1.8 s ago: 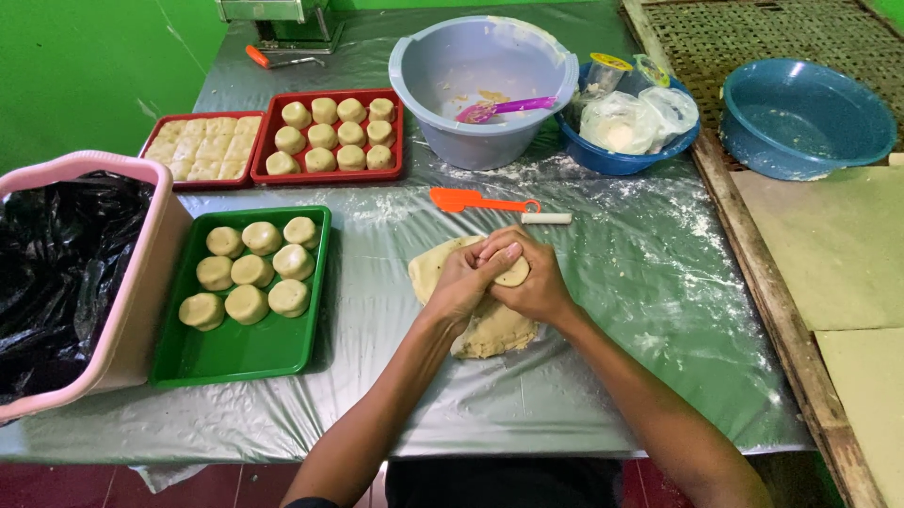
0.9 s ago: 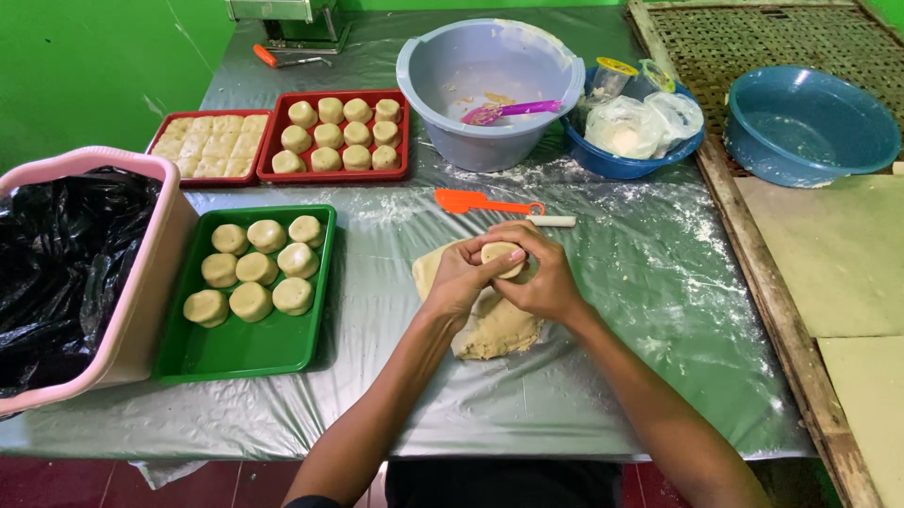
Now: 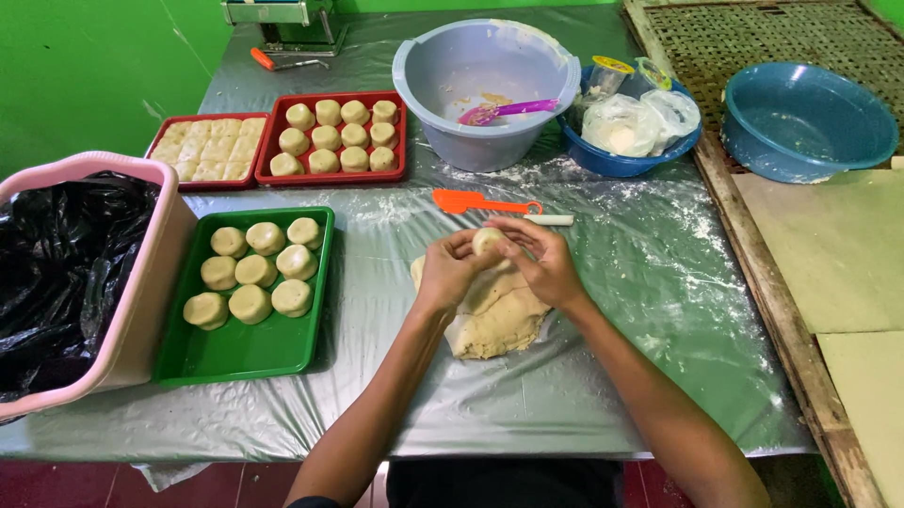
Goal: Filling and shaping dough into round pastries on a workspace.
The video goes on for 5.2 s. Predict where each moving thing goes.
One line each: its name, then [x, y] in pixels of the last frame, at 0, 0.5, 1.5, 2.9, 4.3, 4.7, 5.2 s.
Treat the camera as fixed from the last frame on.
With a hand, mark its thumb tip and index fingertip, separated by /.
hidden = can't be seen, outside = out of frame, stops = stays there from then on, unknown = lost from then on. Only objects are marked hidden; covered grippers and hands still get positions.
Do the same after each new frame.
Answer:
round dough pastry: [489, 243] [492, 237] [483, 239] [513, 258] [518, 258] [521, 239] [514, 247]
left hand: [506, 251]/[491, 238] [511, 251]/[485, 232] [495, 238]/[479, 229] [519, 268]/[513, 264] [517, 268]/[513, 268] [492, 228]/[511, 252] [507, 239]/[508, 258]
right hand: [499, 243]/[491, 220] [502, 230]/[502, 217] [492, 253]/[492, 216] [485, 261]/[491, 247] [481, 272]/[488, 247] [492, 267]/[501, 210] [483, 270]/[485, 223]

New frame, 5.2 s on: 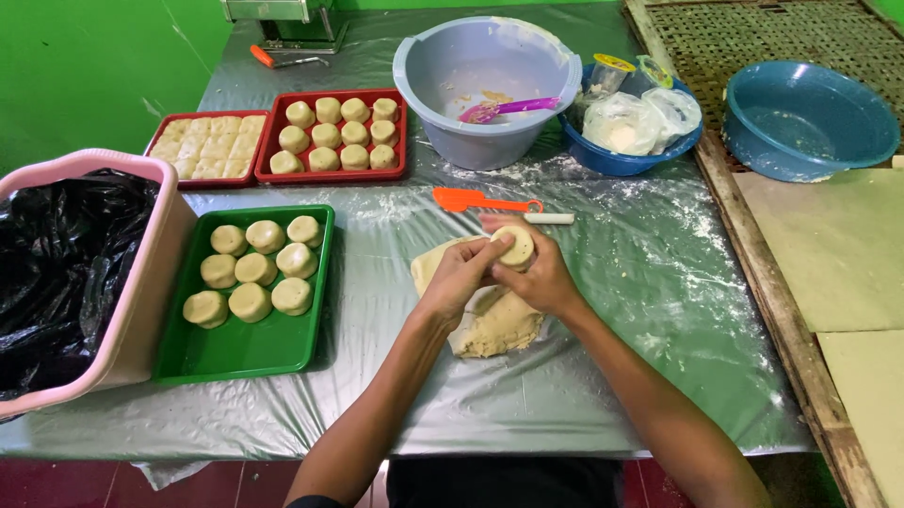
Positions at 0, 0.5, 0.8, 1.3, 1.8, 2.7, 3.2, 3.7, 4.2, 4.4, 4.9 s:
round dough pastry: [514, 247] [515, 254] [525, 261] [498, 246] [491, 246] [454, 254] [351, 287] [198, 338] [189, 340] stops
left hand: [507, 238]/[508, 258] [516, 269]/[510, 258] [527, 274]/[518, 266] [505, 240]/[502, 247] [474, 217]/[496, 243] [449, 259]/[442, 255] [317, 289]/[333, 282] [383, 363]/[387, 345] [392, 368]/[397, 347] [400, 358]/[405, 339] [495, 260]/[493, 247]
right hand: [483, 269]/[486, 223] [483, 266]/[488, 224] [488, 264]/[496, 248] [486, 265]/[488, 223] [479, 266]/[482, 226] [451, 233]/[439, 221] [341, 299]/[298, 280] [189, 346]/[163, 330] [195, 346]/[158, 327] [256, 290]/[229, 273] [515, 253]/[510, 231]

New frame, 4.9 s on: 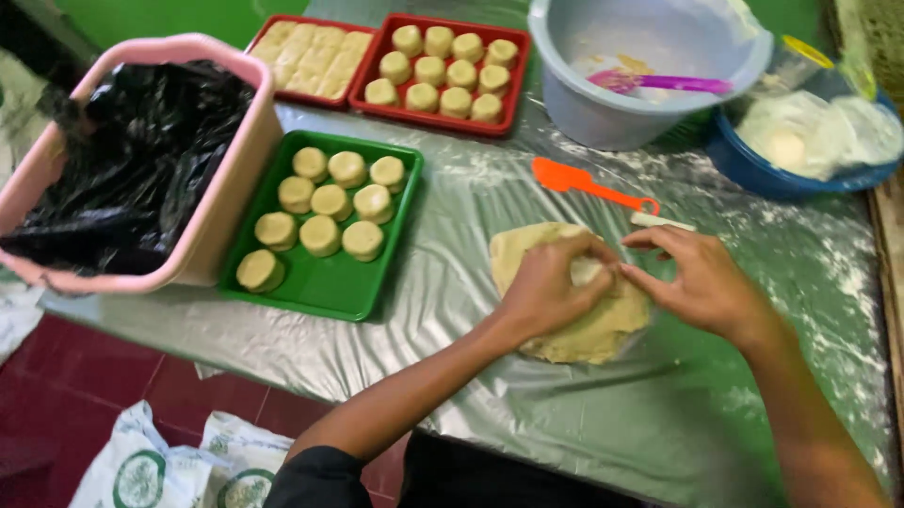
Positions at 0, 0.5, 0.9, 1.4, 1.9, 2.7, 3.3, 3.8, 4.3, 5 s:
small lump of dough: hidden hidden hidden hidden [622, 286] [623, 287] [634, 286] [647, 292] [658, 295] [701, 263]
left hand: [612, 278]/[611, 262] [597, 251]/[615, 230] [619, 345]/[618, 246] [623, 336]/[613, 268] [622, 338]/[612, 270] [620, 337]/[606, 272] [619, 337]/[603, 269] [618, 336]/[602, 270] [620, 338]/[601, 272] [638, 327]/[616, 247]
right hand: [627, 273]/[626, 246] [608, 301]/[622, 261] [603, 304]/[616, 275] [597, 304]/[617, 273] [614, 304]/[622, 280] [612, 294]/[618, 262] [629, 299]/[625, 283] [642, 302]/[637, 283] [646, 326]/[641, 285] [673, 289]/[691, 241]

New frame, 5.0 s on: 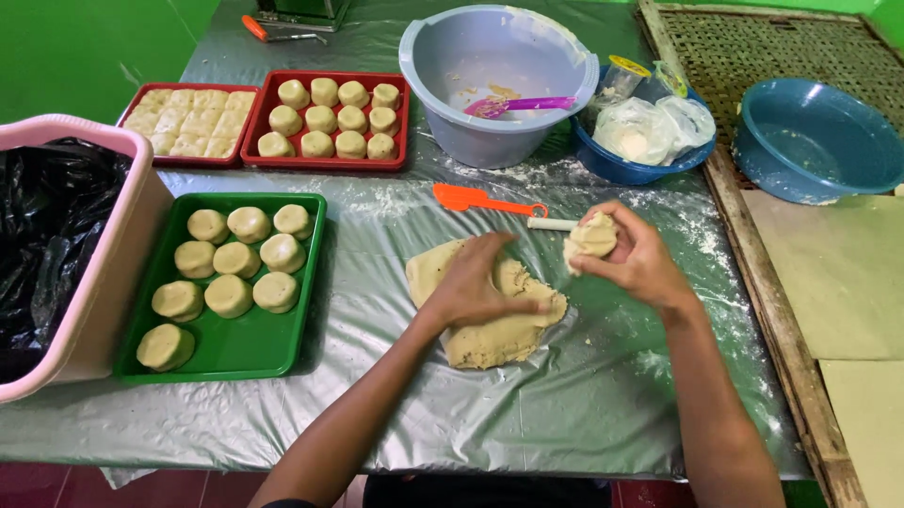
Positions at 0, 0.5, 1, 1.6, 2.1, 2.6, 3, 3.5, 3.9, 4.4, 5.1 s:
small lump of dough: [590, 240] [492, 241] [477, 243] [528, 271] [487, 268] [467, 266] [486, 267] [556, 264] [491, 267] [468, 278] [466, 275]
left hand: [546, 309]/[518, 240] [515, 222]/[517, 228] [467, 183]/[481, 254] [444, 242]/[525, 267] [477, 220]/[498, 212] [472, 215]/[475, 268] [449, 208]/[494, 252] [463, 222]/[502, 237] [481, 237]/[499, 218] [486, 234]/[489, 279] [464, 221]/[477, 273]
right hand: [572, 268]/[579, 222] [499, 265]/[507, 233] [534, 235]/[536, 219] [506, 236]/[518, 275] [495, 251]/[469, 261] [570, 221]/[540, 203] [509, 272]/[494, 234] [552, 219]/[532, 262] [528, 235]/[474, 239] [562, 213]/[527, 214] [518, 284]/[517, 266]

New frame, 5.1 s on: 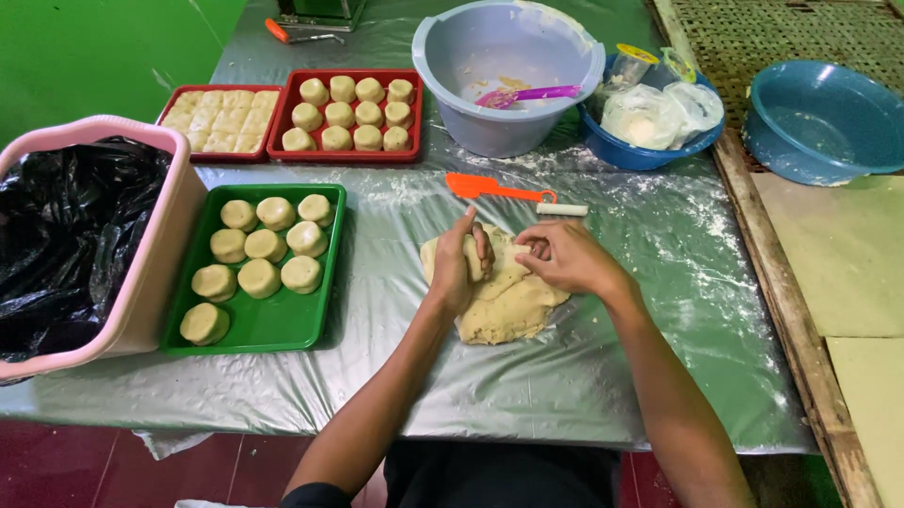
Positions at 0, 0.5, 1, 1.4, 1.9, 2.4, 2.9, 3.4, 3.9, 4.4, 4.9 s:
small lump of dough: [472, 255] [471, 233] [475, 245] [471, 247] [462, 250] [472, 248] [477, 254] [536, 255] [516, 256] [482, 250] [467, 260]
left hand: [469, 205]/[483, 254] [494, 246]/[496, 229] [476, 258]/[501, 203] [462, 208]/[496, 227] [476, 224]/[478, 266] [492, 231]/[497, 244] [476, 215]/[479, 253] [446, 210]/[525, 243] [488, 230]/[523, 211] [492, 218]/[504, 214] [445, 206]/[473, 262]
right hand: [522, 264]/[521, 248] [527, 252]/[520, 242] [512, 246]/[514, 217] [484, 248]/[485, 230] [511, 233]/[514, 227] [510, 229]/[512, 225] [511, 244]/[509, 222] [517, 230]/[514, 229] [530, 208]/[511, 242] [526, 230]/[526, 178] [521, 247]/[498, 215]

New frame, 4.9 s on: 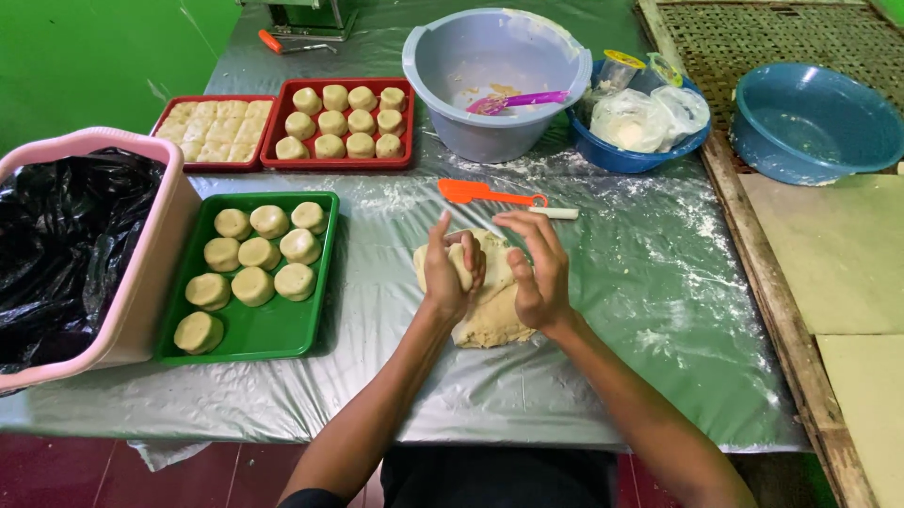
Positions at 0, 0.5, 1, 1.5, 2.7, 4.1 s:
small lump of dough: [460, 264] [491, 245] [492, 242] [494, 240] [513, 265] [490, 260]
left hand: [438, 211]/[467, 266] [505, 234]/[502, 227] [510, 250]/[502, 223] [515, 257]/[504, 219] [472, 238]/[485, 218] [453, 230]/[502, 243]
right hand: [512, 250]/[490, 219] [493, 263]/[494, 208] [507, 260]/[504, 196] [520, 247]/[513, 196] [522, 223]/[502, 275] [469, 271]/[479, 225]

